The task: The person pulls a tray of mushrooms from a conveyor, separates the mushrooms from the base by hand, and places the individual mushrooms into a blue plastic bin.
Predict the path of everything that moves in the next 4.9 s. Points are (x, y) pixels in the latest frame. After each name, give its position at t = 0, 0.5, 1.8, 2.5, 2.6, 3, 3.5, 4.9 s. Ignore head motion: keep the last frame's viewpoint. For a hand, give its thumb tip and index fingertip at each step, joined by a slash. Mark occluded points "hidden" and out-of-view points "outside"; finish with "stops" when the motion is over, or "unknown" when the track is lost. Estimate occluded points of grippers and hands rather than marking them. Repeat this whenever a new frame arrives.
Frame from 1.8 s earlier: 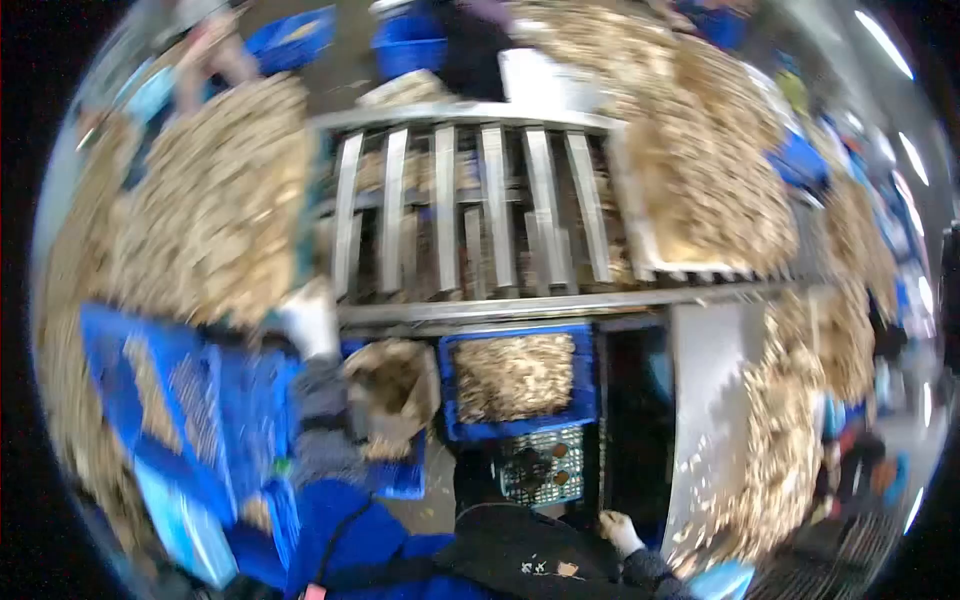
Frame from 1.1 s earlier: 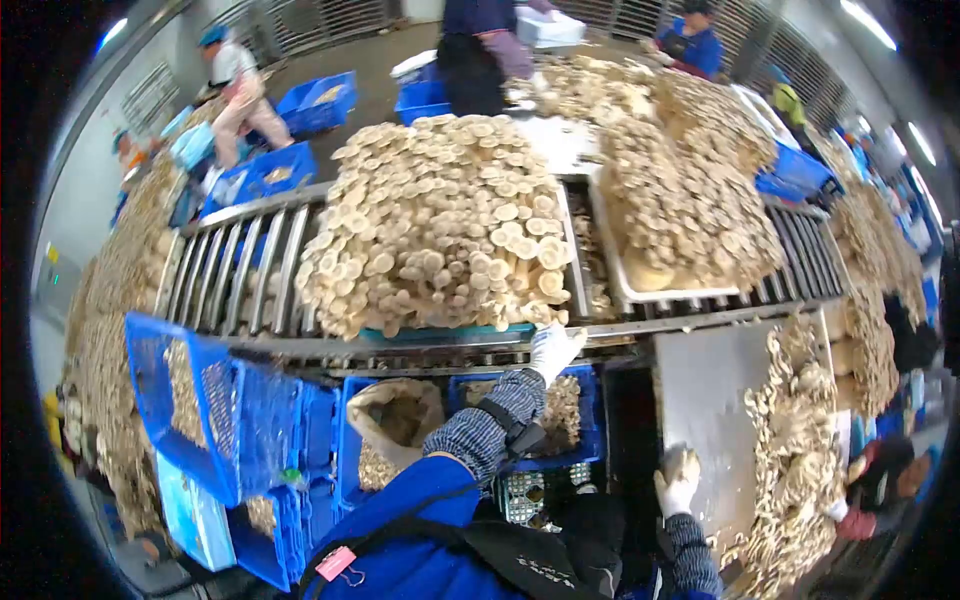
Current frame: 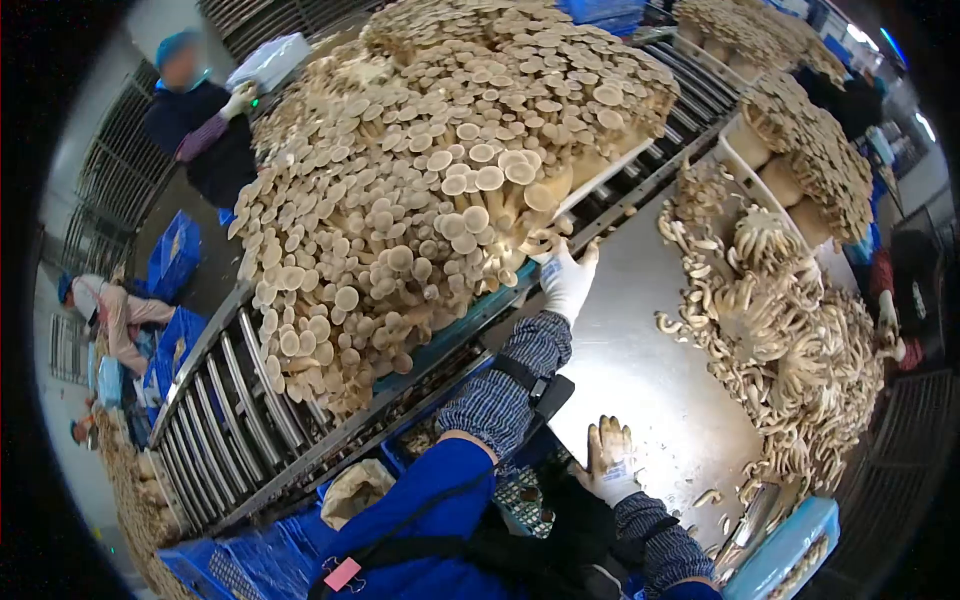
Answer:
teal tray of mushrooms: (387, 255) (451, 205) (542, 288) (613, 431) (612, 426) (634, 410) stops
cleaver with wooden handle: (753, 520) (753, 520) (753, 520) (756, 524) (762, 539) (728, 504) (673, 450) (673, 450)
left hand: (594, 248)/(562, 239) (601, 253)/(587, 234) (591, 360)/(610, 357) (672, 514)/(684, 513) (645, 545)/(649, 540) (472, 498)/(479, 482) (610, 558)/(602, 544) (755, 445)/(761, 423)
right hand: (578, 463)/(595, 425) (581, 463)/(596, 426) (633, 488)/(644, 469) (736, 551)/(745, 554) (731, 564)/(740, 567) (662, 538)/(673, 534) (754, 514)/(766, 502) (779, 513)/(779, 506)

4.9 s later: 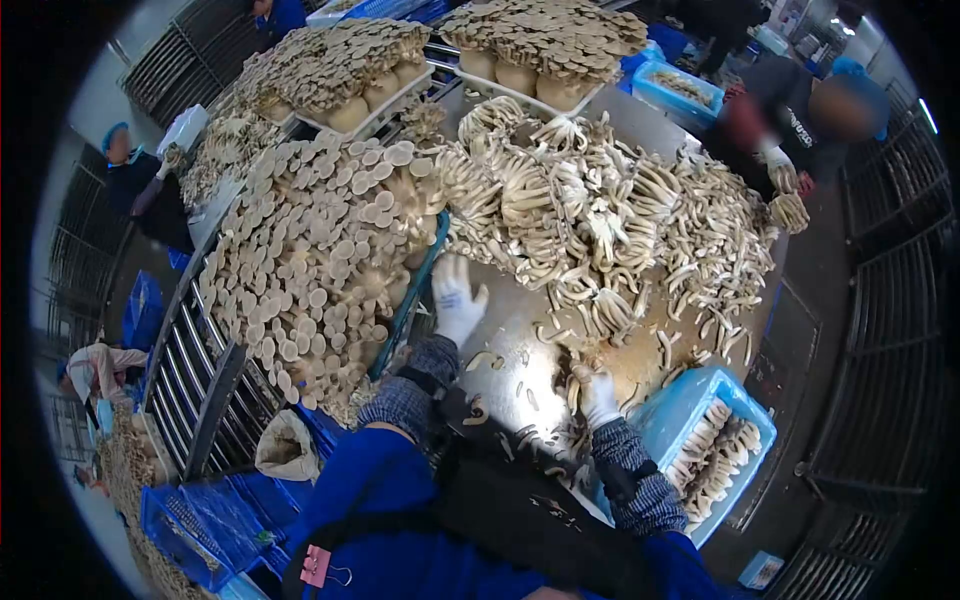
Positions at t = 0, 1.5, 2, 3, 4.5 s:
handful of small mushrooms: (579, 367) (560, 396) (557, 391) (637, 418) (604, 500)
left hand: (480, 283)/(458, 254) (504, 272)/(496, 249) (497, 269)/(495, 243) (636, 408)/(633, 407) (521, 452)/(533, 421)
right hand: (574, 368)/(574, 361) (552, 390)/(548, 381) (550, 388)/(547, 377) (628, 427)/(642, 413) (612, 508)/(627, 495)

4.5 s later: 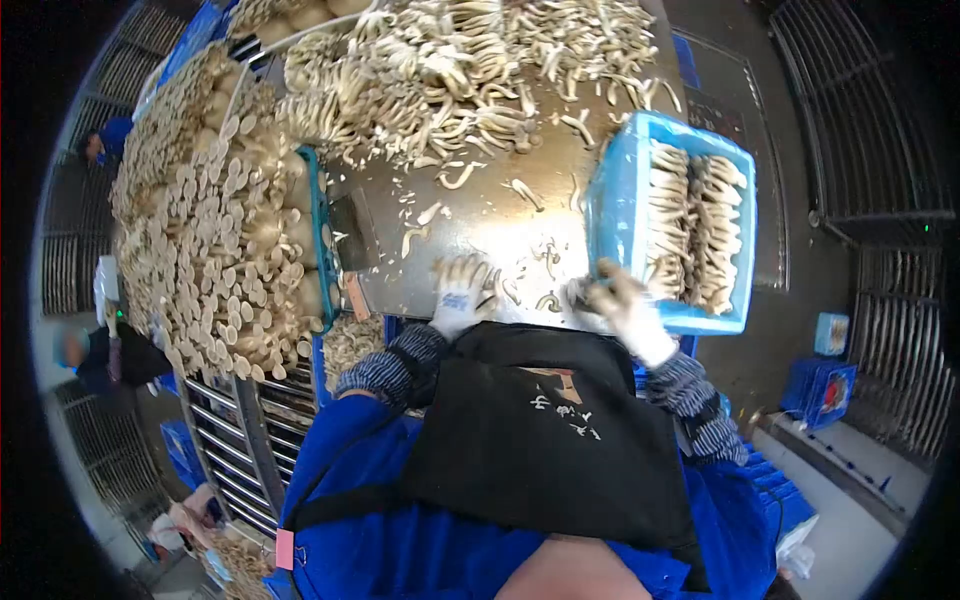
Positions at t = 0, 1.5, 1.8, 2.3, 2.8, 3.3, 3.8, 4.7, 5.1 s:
handful of small mushrooms: (591, 294) (636, 215) (757, 349) hidden hidden hidden hidden hidden hidden
bunch of long-stemmed mushrooms: hidden hidden hidden (483, 168) (469, 153) (451, 136) (455, 158) (417, 181) (451, 171)
left hand: (496, 302)/(485, 264) (487, 130)/(508, 96) (505, 146)/(517, 106) (468, 175)/(474, 162) unknown
right hand: (604, 298)/(615, 277) (637, 206)/(624, 208) (761, 343)/(752, 339) (817, 199)/(819, 192) unknown

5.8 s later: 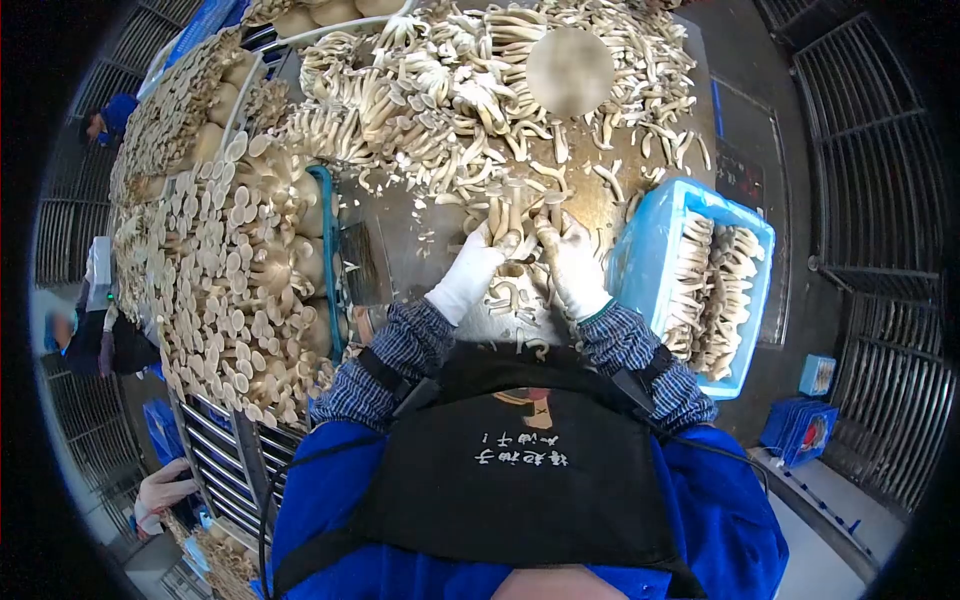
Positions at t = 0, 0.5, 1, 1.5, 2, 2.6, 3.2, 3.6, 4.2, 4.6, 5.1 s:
bunch of long-stemmed mushrooms: (519, 216) (525, 227) (540, 237) (557, 249) (575, 262) (628, 278) (748, 291) (694, 232) (700, 226) stops
left hand: (515, 236)/(518, 216) (509, 231)/(514, 215) (523, 246)/(527, 238) (531, 260)/(534, 256) (514, 233)/(516, 229) (521, 246)/(525, 228) (485, 223)/(484, 215) (498, 217)/(484, 199) (497, 223)/(488, 205) (505, 218)/(498, 202) (522, 190)/(513, 167)
right hand: (542, 241)/(550, 214) (547, 244)/(551, 226) (542, 265)/(539, 243) (547, 262)/(543, 249) (585, 265)/(573, 247) (647, 277)/(644, 263) (756, 282)/(754, 272) (719, 224)/(711, 217) (698, 246)/(701, 237) (698, 242)/(709, 219) (701, 238)/(697, 223)

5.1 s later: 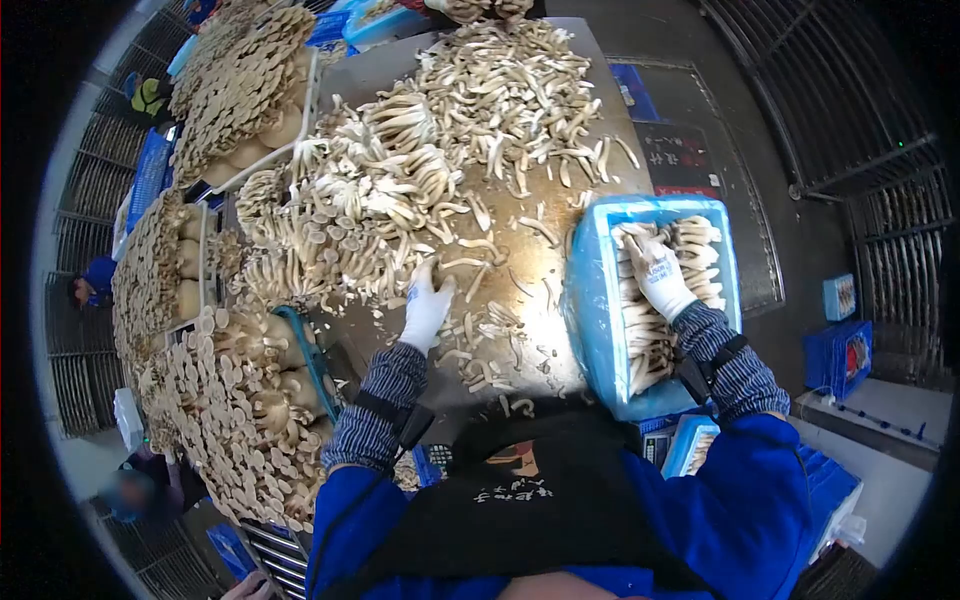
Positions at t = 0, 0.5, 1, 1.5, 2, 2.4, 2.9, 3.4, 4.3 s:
bunch of long-stemmed mushrooms: hidden hidden (426, 166) (446, 328) (429, 346) (432, 325) (422, 324) (409, 328) (459, 343)
left hand: (450, 279)/(436, 259) (441, 192)/(460, 173) (422, 192)/(437, 181) (410, 316)/(427, 282) (434, 359)/(434, 328) (453, 340)/(447, 309) (434, 338)/(433, 314) (409, 347)/(417, 329) (447, 359)/(460, 336)
right hand: (638, 254)/(629, 240) (622, 283)/(619, 264) (580, 321)/(577, 302) (455, 325)/(455, 291) (459, 346)/(455, 325) (484, 326)/(483, 322) (466, 324)/(457, 311) (472, 309)/(476, 300) (486, 349)/(475, 337)

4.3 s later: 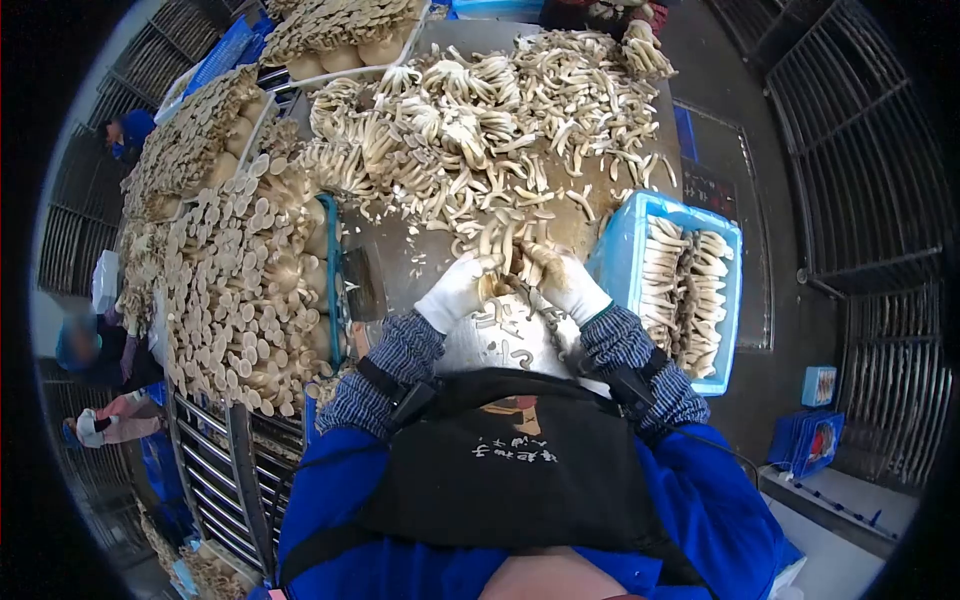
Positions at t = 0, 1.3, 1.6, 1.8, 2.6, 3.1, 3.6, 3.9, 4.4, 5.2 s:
bunch of long-stemmed mushrooms: (507, 247) (523, 259) (547, 266) (552, 268) hidden hidden hidden hidden hidden hidden
fan-shaped mushroom cluster: hidden hidden hidden hidden (481, 110) (444, 166) (498, 245) (495, 241) (491, 235) (454, 224)
left hand: (494, 255)/(508, 245) (506, 257)/(510, 245) (493, 256)/(489, 235) (478, 241)/(483, 208) (475, 134)/(477, 131) (435, 168)/(429, 153) (485, 256)/(512, 253) (484, 256)/(511, 252) (475, 242)/(505, 229) (469, 249)/(451, 222)
right hand: (529, 260)/(522, 248) (529, 256)/(523, 244) (546, 257)/(537, 259) (544, 266)/(539, 276) (536, 190)/(543, 186) (538, 229)/(544, 233) (529, 265)/(534, 267) (524, 259)/(525, 257) (521, 254)/(525, 251) (487, 238)/(495, 213)

